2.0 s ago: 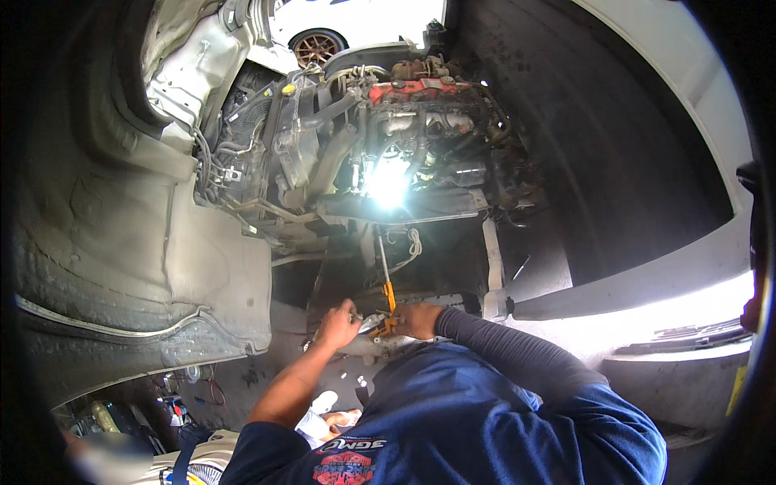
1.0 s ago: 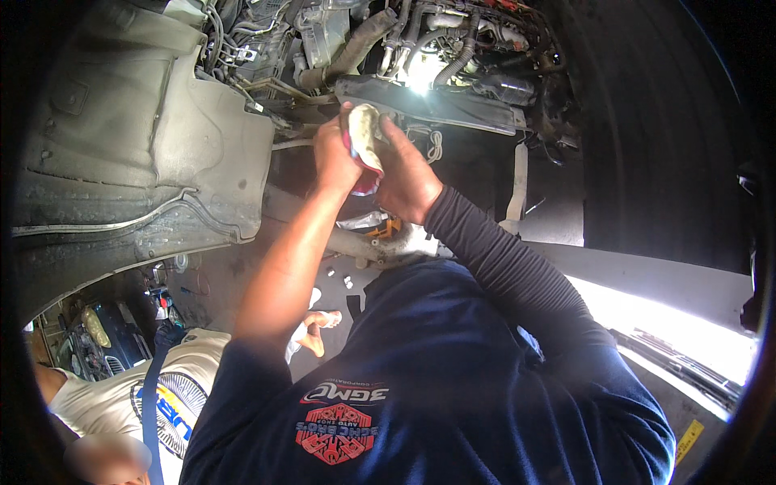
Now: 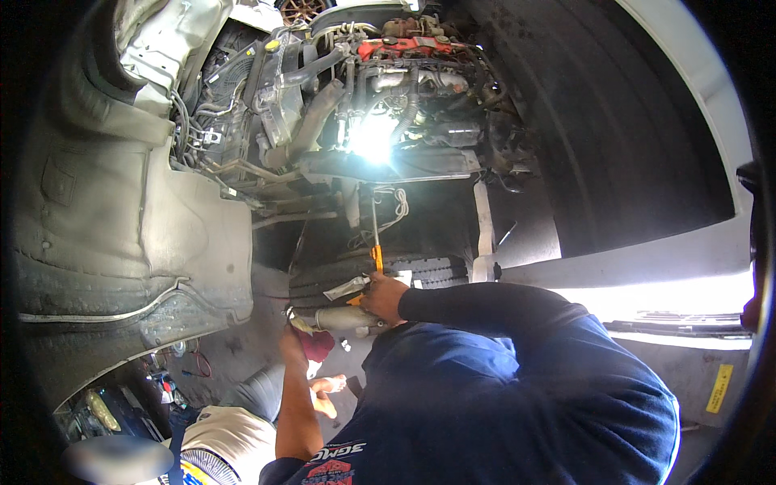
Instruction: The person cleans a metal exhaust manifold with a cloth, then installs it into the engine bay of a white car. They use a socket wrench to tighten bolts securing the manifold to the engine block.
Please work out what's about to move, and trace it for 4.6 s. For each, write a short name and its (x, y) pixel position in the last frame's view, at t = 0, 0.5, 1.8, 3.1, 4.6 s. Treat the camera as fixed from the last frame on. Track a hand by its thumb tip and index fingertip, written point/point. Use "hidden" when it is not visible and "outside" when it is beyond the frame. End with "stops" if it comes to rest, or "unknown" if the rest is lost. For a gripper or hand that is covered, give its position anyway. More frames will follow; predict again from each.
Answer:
curved silver metal manifold pipe: (352, 319) (376, 310) (429, 102) (480, 81) (455, 77)
red and cream cloth: (312, 339) hidden (368, 296) stops
left hand: (288, 323)/(300, 323) (345, 320)/(338, 316) (338, 147)/(348, 147) (406, 126)/(390, 116) (444, 102)/(415, 101)
right hand: (383, 314)/(372, 303) (399, 310)/(384, 299) (424, 150)/(439, 127) (481, 106)/(491, 115) (433, 114)/(434, 120)

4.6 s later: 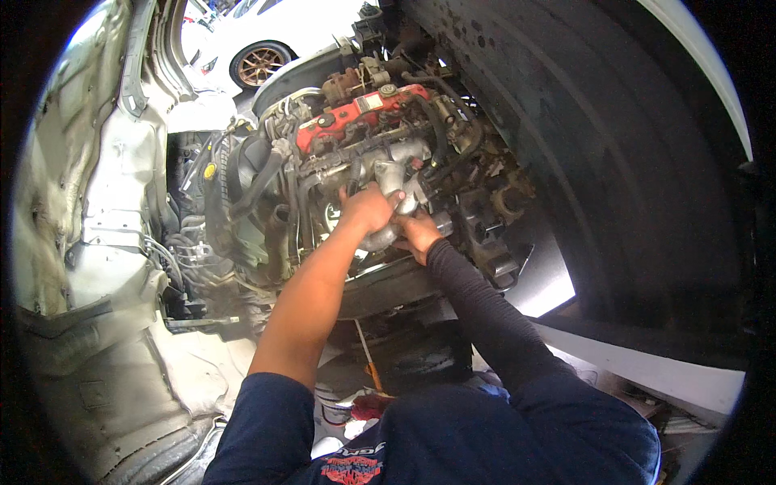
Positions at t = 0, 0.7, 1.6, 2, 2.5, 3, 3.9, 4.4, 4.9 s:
left hand: (403, 193)/(373, 193) (394, 199)/(366, 196) (398, 201)/(368, 189) (398, 205)/(373, 196) (401, 212)/(374, 197) (398, 214)/(371, 201) (399, 217)/(379, 209) (404, 211)/(380, 204) (400, 220)/(376, 208)
right hand: (392, 215)/(401, 210) (396, 193)/(417, 195) (406, 221)/(433, 196) (408, 201)/(422, 196) (415, 207)/(428, 208) (411, 206)/(426, 208) (408, 215)/(408, 210) (407, 204)/(408, 197) (409, 197)/(414, 192)

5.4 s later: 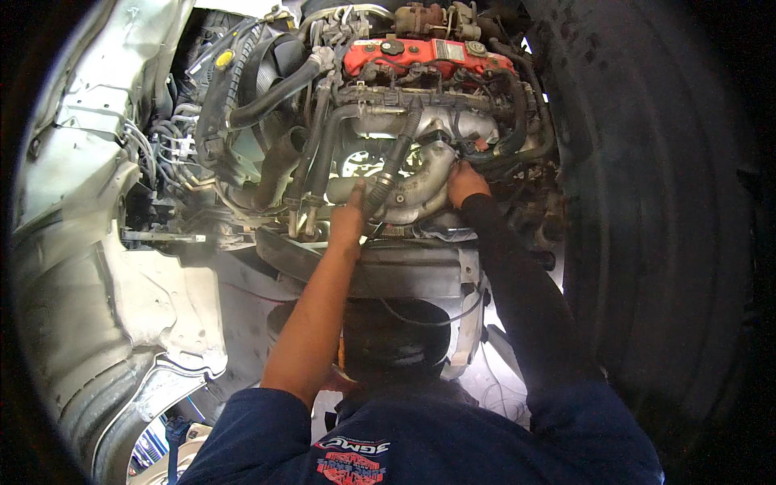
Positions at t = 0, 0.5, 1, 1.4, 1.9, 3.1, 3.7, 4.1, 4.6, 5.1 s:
curved silver metal manifold pipe: (421, 184) (409, 166) (418, 150) (424, 158) (421, 155) (424, 153) (419, 174) (425, 181) (431, 401) (431, 401)
left hand: (364, 182)/(360, 197) (357, 192)/(367, 199) (352, 204)/(360, 213) (346, 214)/(359, 223) (342, 213)/(353, 223) (341, 190)/(353, 195) (374, 183)/(372, 192) (348, 189)/(346, 192) (429, 394)/(436, 377) (462, 412)/(480, 408)
right hand: (453, 168)/(459, 166) (461, 177)/(470, 175) (460, 189)/(468, 184) (458, 190)/(466, 182) (457, 192)/(463, 182) (455, 162)/(462, 175) (450, 156)/(467, 155) (474, 290)/(499, 266) (448, 439)/(464, 435) outside

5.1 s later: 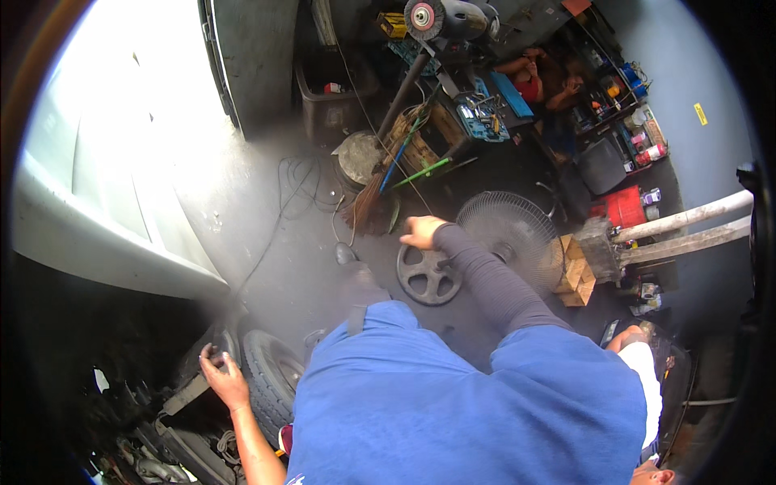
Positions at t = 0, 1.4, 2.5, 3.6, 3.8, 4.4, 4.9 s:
small metal bolt: hidden hidden (502, 117) (277, 268) (191, 342) (148, 460) (150, 463)
small bunch of metal bolts: hidden hidden hidden hidden (209, 353) (313, 435) (413, 357)
left hand: (225, 356)/(210, 346) (221, 274)/(217, 286) (248, 246)/(241, 255) (217, 269)/(225, 261) (216, 358)/(217, 349) (324, 438)/(320, 431) (411, 374)/(405, 372)
right hand: (401, 241)/(410, 229) (491, 115)/(494, 113) (505, 116)/(505, 117) (232, 260)/(214, 260) (203, 335)/(189, 333) (150, 461)/(148, 456) (151, 465)/(146, 457)

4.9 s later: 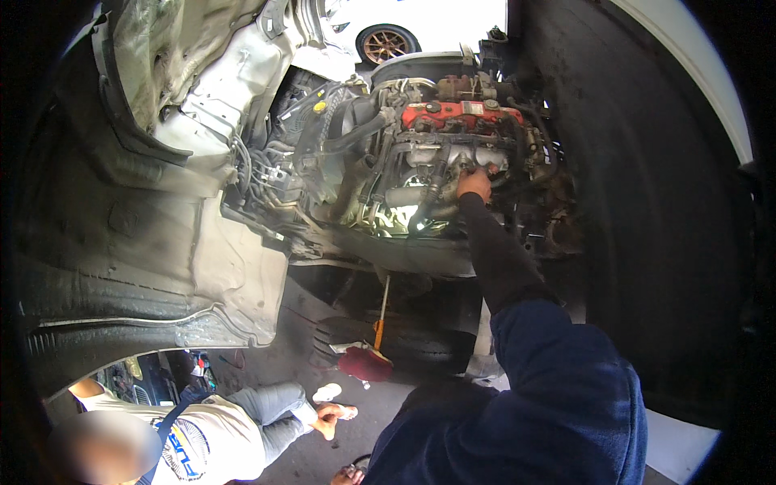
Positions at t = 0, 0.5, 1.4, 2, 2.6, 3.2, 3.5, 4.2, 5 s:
left hand: (341, 457)/(347, 456) (324, 433)/(332, 432) (315, 370)/(326, 369) (314, 370)/(327, 369) (342, 304)/(356, 309) (419, 201)/(419, 220) (427, 199)/(428, 216) stops

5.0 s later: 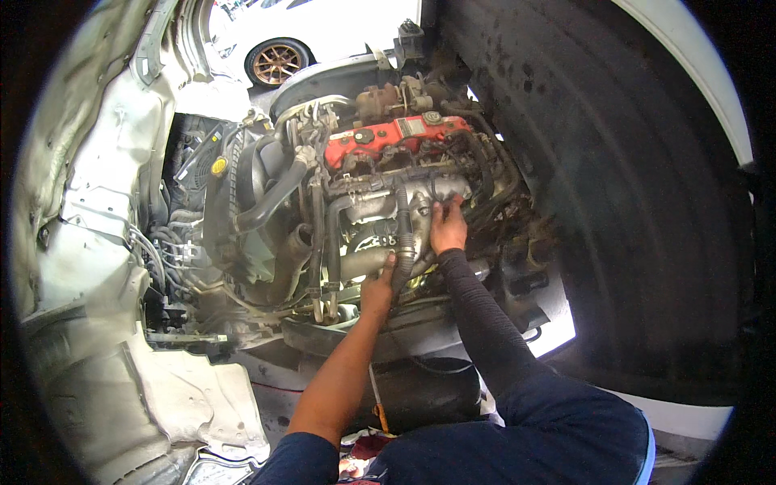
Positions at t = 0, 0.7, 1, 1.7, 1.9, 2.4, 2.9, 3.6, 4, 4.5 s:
left hand: (392, 257)/(382, 268) (393, 258)/(384, 267) (393, 257)/(387, 269) (395, 260)/(387, 269) (393, 258)/(388, 270) (393, 259)/(385, 269) (395, 258)/(387, 268) (391, 257)/(390, 275) (393, 256)/(391, 265) (368, 278)/(370, 285)
right hand: (428, 206)/(441, 206) (427, 206)/(441, 209) (425, 207)/(440, 210) (432, 204)/(442, 211) (432, 207)/(441, 215) (434, 205)/(442, 212) (432, 204)/(441, 216) (422, 215)/(438, 208) (423, 212)/(432, 209) (420, 263)/(427, 249)

